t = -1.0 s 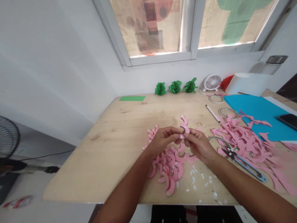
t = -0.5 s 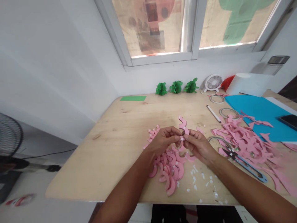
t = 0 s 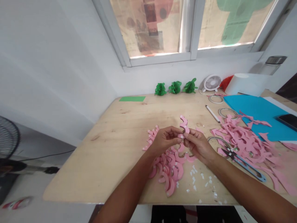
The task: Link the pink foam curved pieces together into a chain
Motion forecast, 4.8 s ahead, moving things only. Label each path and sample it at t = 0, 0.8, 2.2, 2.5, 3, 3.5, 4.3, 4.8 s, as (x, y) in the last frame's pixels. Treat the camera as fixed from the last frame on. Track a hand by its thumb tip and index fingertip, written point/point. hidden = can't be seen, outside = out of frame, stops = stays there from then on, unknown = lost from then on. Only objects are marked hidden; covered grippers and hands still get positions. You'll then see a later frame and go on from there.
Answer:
pink foam curved piece assembly: (185, 131) (185, 132) (180, 132) (177, 136) (176, 137) (178, 142) (181, 143) (181, 142)
left hand: (183, 142)/(182, 134) (182, 140)/(182, 135) (172, 127)/(173, 122) (173, 129)/(172, 122) (173, 129)/(170, 122) (179, 135)/(176, 129) (181, 137)/(179, 130) (180, 135)/(181, 136)
right hand: (184, 134)/(184, 136) (183, 136)/(182, 138) (177, 142)/(182, 145) (175, 147)/(180, 148) (174, 147)/(182, 150) (183, 137)/(181, 141) (182, 137)/(184, 140) (182, 136)/(185, 139)

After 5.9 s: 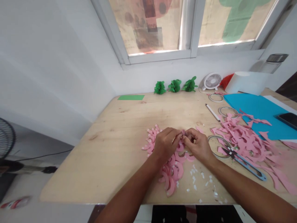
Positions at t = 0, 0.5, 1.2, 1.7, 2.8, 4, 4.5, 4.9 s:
pink foam curved piece assembly: (182, 141) (181, 142) (181, 141) (181, 141) (185, 133) (181, 144) (180, 145) (179, 143)
left hand: (180, 135)/(183, 135) (178, 135)/(182, 137) (179, 136)/(182, 137) (177, 135)/(181, 136) (189, 160)/(195, 160) (180, 134)/(180, 136) (180, 135)/(178, 136) (179, 133)/(178, 134)
right hand: (183, 137)/(185, 140) (182, 138)/(183, 140) (183, 138)/(183, 140) (182, 137)/(184, 139) (189, 129)/(191, 132) (182, 137)/(183, 139) (180, 137)/(182, 140) (180, 138)/(184, 142)

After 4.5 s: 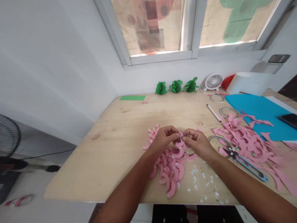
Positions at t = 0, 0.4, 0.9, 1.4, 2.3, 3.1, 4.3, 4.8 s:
pink foam curved piece assembly: (181, 144) (180, 143) (181, 142) (183, 138) (182, 136) (192, 126) (184, 134) (184, 135)
pink foam curved piece: (190, 157) (190, 157) (190, 157) (190, 157) (190, 157) (189, 156) (175, 132) (181, 134)
left hand: (181, 135)/(179, 136) (180, 133)/(179, 134) (180, 133)/(181, 135) (182, 137)/(181, 138) (181, 135)/(180, 135) (184, 157)/(188, 156) (176, 130)/(173, 126) (180, 132)/(177, 131)
right hand: (181, 137)/(183, 140) (181, 138)/(185, 142) (182, 137)/(185, 141) (184, 133)/(186, 137) (183, 134)/(184, 136) (194, 125)/(194, 129) (185, 132)/(188, 136) (184, 133)/(185, 137)

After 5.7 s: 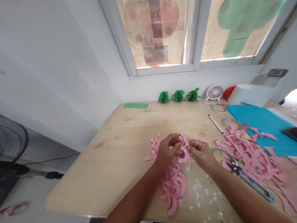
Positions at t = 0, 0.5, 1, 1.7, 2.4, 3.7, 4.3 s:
left hand: (181, 144)/(180, 137) (180, 143)/(178, 138) (181, 142)/(179, 141) (182, 145)/(181, 141) (181, 145)/(184, 144) stops

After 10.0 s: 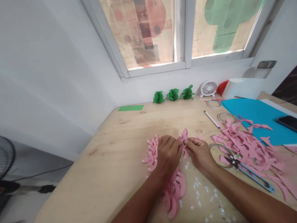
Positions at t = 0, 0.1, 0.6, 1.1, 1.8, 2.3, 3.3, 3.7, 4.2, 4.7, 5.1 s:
pink foam curved piece assembly: (184, 141) (185, 141) (186, 139) (185, 141) (182, 145) (180, 147) (180, 151) (178, 152) (177, 153) stops
pink foam curved piece: (181, 140) (182, 140) (184, 139) (182, 142) (179, 145) (177, 148) (178, 151) (177, 152) (176, 152) stops
left hand: (180, 144)/(181, 149) (180, 144)/(181, 150) (182, 151)/(187, 154) (172, 140)/(170, 141) (177, 141)/(178, 142) (178, 142)/(177, 145) (178, 144)/(177, 146) (177, 144)/(175, 146) (177, 144)/(174, 147) stops
right hand: (184, 141)/(184, 144) (185, 141)/(184, 142) (188, 138)/(188, 138) (189, 137)/(188, 138) (183, 143)/(184, 146) (181, 146)/(183, 150) (180, 148)/(180, 150) (179, 150)/(179, 153) (178, 150)/(178, 153) stops

